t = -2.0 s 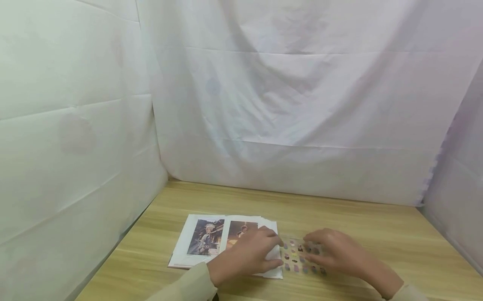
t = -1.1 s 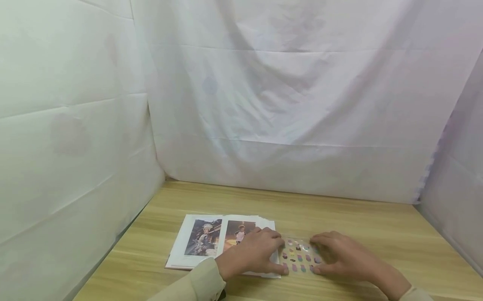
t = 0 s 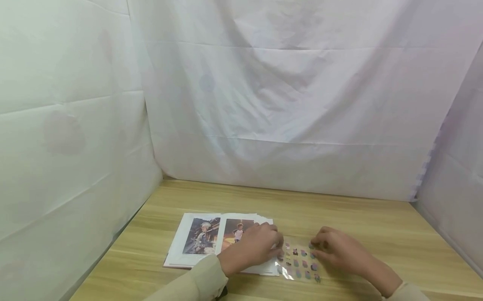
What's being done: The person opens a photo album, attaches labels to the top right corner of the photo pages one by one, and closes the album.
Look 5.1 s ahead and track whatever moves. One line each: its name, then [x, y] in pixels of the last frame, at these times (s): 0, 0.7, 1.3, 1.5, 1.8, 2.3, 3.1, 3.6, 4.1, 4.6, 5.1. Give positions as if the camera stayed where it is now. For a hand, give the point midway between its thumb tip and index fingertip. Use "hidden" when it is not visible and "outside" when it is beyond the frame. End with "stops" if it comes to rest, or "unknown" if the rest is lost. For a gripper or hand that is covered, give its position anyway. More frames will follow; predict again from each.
small gray-blue sticker: [312, 246] [310, 243] [312, 238] [312, 234] [311, 233] [309, 231] hidden hidden hidden [308, 232] [311, 231]
left hand: [285, 255] [283, 249] [290, 238] [299, 238] [305, 243] [305, 241] stops
right hand: [313, 254] [313, 249] [317, 241] [318, 238] [319, 235] [315, 233] [309, 241] [308, 243] [310, 241] [311, 240] [317, 236]

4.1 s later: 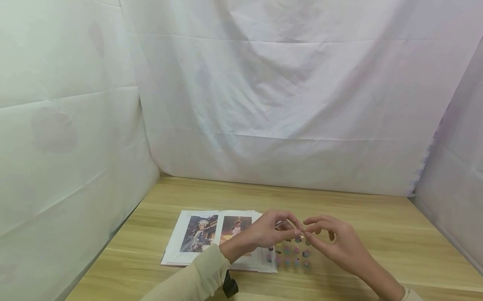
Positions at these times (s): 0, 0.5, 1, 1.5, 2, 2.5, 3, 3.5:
clear plastic sticker sheet: [289, 249] [290, 249] [289, 249] [291, 251] [295, 254] [299, 259] [301, 260] [304, 262]
small gray-blue sticker: hidden [306, 229] [310, 228] [314, 227] [320, 226] [318, 228] [318, 230] [315, 230]
left hand: [303, 235] [302, 236] [301, 236] [301, 237] [306, 242] [307, 249] [304, 247] [298, 244]
right hand: [308, 239] [309, 237] [316, 233] [322, 231] [327, 231] [326, 234] [326, 234] [321, 233]

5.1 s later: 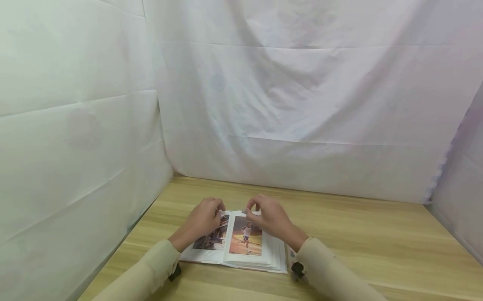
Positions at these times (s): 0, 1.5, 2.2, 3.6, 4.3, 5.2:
small gray-blue sticker: [244, 212] [228, 211] [223, 213] stops
left hand: [220, 215] [216, 216] [216, 215] [222, 214] [247, 229] [273, 253]
right hand: [248, 214] [231, 212] [227, 214] [237, 211] [261, 219] [304, 238]

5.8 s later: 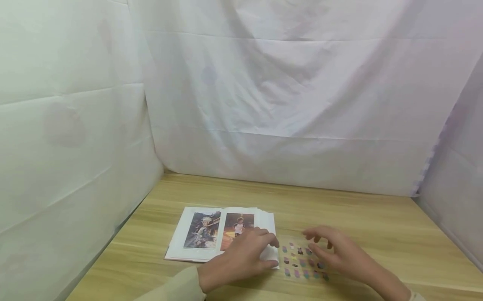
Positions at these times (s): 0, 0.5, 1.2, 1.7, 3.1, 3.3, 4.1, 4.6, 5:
clear plastic sticker sheet: [303, 259] [303, 259] [303, 259] [302, 257] [307, 246] [304, 248] [300, 249] stops
small pink sticker: [292, 246] [292, 246] [292, 246] [291, 243] [298, 232] [299, 233] hidden hidden hidden
left hand: [278, 258] [283, 259] [284, 252] [284, 252] [297, 244] stops
right hand: [307, 243] [315, 247] [318, 250] [316, 254] [316, 228] [303, 240] [297, 242] [300, 243] [300, 245]

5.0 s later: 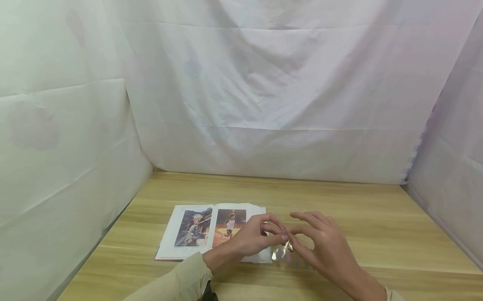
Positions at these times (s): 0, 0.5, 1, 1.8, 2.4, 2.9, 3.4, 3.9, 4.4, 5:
small pink sticker: hidden [289, 229] [291, 228] [289, 231] [288, 232] [294, 224] [296, 223] stops
right hand: [292, 239] [293, 238] [297, 237] [292, 240] [292, 238] [298, 232] [300, 230] [302, 230] stops

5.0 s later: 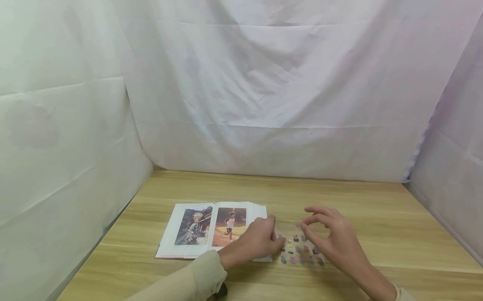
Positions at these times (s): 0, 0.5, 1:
small pink sticker: [299, 224] [289, 219] [278, 215]
left hand: [281, 238] [278, 234] [263, 233]
right hand: [304, 230] [295, 224] [284, 219]

